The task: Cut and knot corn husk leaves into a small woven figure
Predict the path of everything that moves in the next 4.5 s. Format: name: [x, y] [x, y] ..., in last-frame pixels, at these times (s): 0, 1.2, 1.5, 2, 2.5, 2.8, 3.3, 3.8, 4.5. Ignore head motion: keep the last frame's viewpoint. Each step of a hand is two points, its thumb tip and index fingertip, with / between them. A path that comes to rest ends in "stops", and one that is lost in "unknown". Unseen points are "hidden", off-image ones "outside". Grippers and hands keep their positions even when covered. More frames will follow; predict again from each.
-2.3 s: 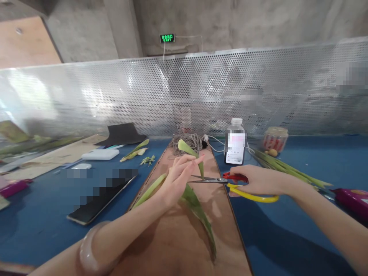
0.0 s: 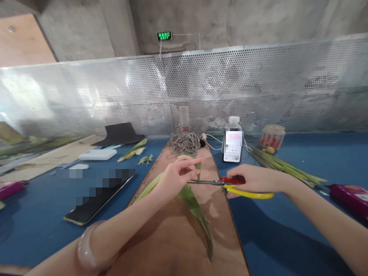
scissors with red and yellow handles: [224, 184] [226, 186] [225, 188] [217, 174] [206, 182] stops
narrow green corn husk strip: [192, 159] [195, 163] [193, 159] [175, 143] [175, 142] [176, 143] stops
left hand: [200, 171]/[203, 159] [199, 171]/[203, 159] [195, 164]/[198, 153] [176, 146]/[171, 134] [178, 147]/[173, 136] [180, 147]/[174, 135] [181, 148]/[175, 136] stops
right hand: [230, 190]/[240, 189] [228, 196]/[240, 192] [228, 197]/[239, 192] [214, 177]/[217, 181] [200, 183]/[199, 189] stops

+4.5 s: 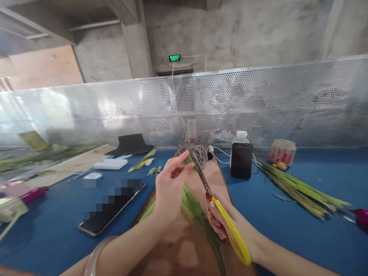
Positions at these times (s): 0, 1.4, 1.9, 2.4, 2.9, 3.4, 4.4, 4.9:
scissors with red and yellow handles: [213, 199] [216, 199] [235, 195] [218, 201] [218, 192] [216, 192] [220, 190] [217, 195]
narrow green corn husk strip: [188, 159] [190, 160] [207, 178] [183, 183] [180, 183] [180, 184] [200, 175] [201, 175]
left hand: [192, 165]/[186, 152] [192, 165]/[189, 152] [204, 184]/[214, 174] [212, 185]/[213, 180] [206, 191]/[210, 195] [208, 195]/[210, 199] [215, 187]/[209, 184] [210, 185]/[213, 180]
right hand: [209, 203]/[208, 208] [209, 200]/[209, 208] [217, 199]/[227, 187] [225, 204]/[221, 193] [224, 195]/[221, 186] [220, 201]/[219, 185] [216, 198]/[219, 187] [224, 196]/[222, 190]

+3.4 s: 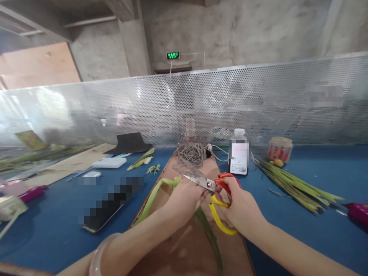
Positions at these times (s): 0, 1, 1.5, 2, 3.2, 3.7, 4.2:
scissors with red and yellow handles: [214, 189] [217, 187] [214, 191] [204, 217] [208, 218] [211, 221] [219, 186]
narrow green corn husk strip: [178, 181] [198, 172] [199, 173] [202, 177] [202, 173] [204, 174] [194, 179]
left hand: [205, 191]/[208, 195] [212, 184]/[207, 180] [208, 181]/[210, 177] [209, 186]/[203, 174] [215, 188]/[213, 188] [213, 185]/[215, 182] [199, 177]/[204, 179]
right hand: [217, 197]/[216, 182] [213, 194]/[217, 184] [221, 192]/[219, 187] [223, 202]/[217, 208] [225, 202]/[221, 208] [226, 203]/[222, 209] [222, 192]/[223, 182]

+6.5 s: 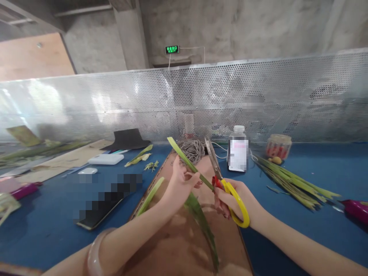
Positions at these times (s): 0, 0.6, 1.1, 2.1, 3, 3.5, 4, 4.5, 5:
scissors with red and yellow handles: [221, 182] [220, 183] [222, 183] [213, 191] stops
narrow green corn husk strip: [190, 165] [194, 159] [178, 144] [168, 136] stops
left hand: [200, 172]/[184, 155] [208, 184]/[206, 170] [197, 169]/[191, 153] [192, 159]/[183, 143] stops
right hand: [213, 193]/[220, 198] [213, 194]/[216, 200] [212, 188]/[218, 193] [205, 201]/[203, 192] [204, 199]/[204, 195] [205, 199]/[205, 196] [205, 198]/[205, 196] [206, 199]/[206, 199] [207, 198]/[207, 203]

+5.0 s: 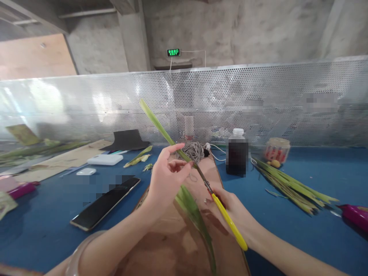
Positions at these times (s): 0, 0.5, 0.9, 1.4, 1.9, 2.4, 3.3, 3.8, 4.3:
scissors with red and yellow handles: [213, 195] [213, 197] [214, 199] [215, 198] [224, 180] [227, 186] [234, 183] stops
narrow green corn husk strip: [169, 139] [169, 138] [169, 136] [168, 135] [162, 133] [168, 141] [161, 149] stops
left hand: [192, 162]/[184, 146] [191, 163]/[184, 146] [191, 164]/[184, 146] [191, 164]/[185, 146] [184, 158]/[180, 144] [181, 162]/[181, 152] [173, 161]/[173, 154] stops
right hand: [205, 200]/[206, 205] [206, 201]/[210, 210] [207, 203]/[210, 212] [208, 204]/[214, 213] [226, 185]/[232, 186] [232, 183]/[234, 184] [196, 145]/[198, 141] [192, 176]/[186, 178] [195, 185]/[185, 179]

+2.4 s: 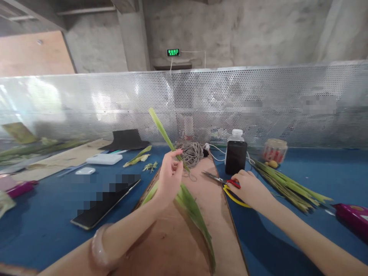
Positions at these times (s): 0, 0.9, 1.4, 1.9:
scissors with red and yellow handles: [226, 185] [233, 182] stops
narrow green corn husk strip: [168, 141] [162, 148] stops
left hand: [182, 162]/[182, 152] [173, 161]/[173, 154] stops
right hand: [230, 183]/[233, 183] [196, 145]/[197, 141] [192, 176]/[185, 178] [195, 184]/[185, 178]

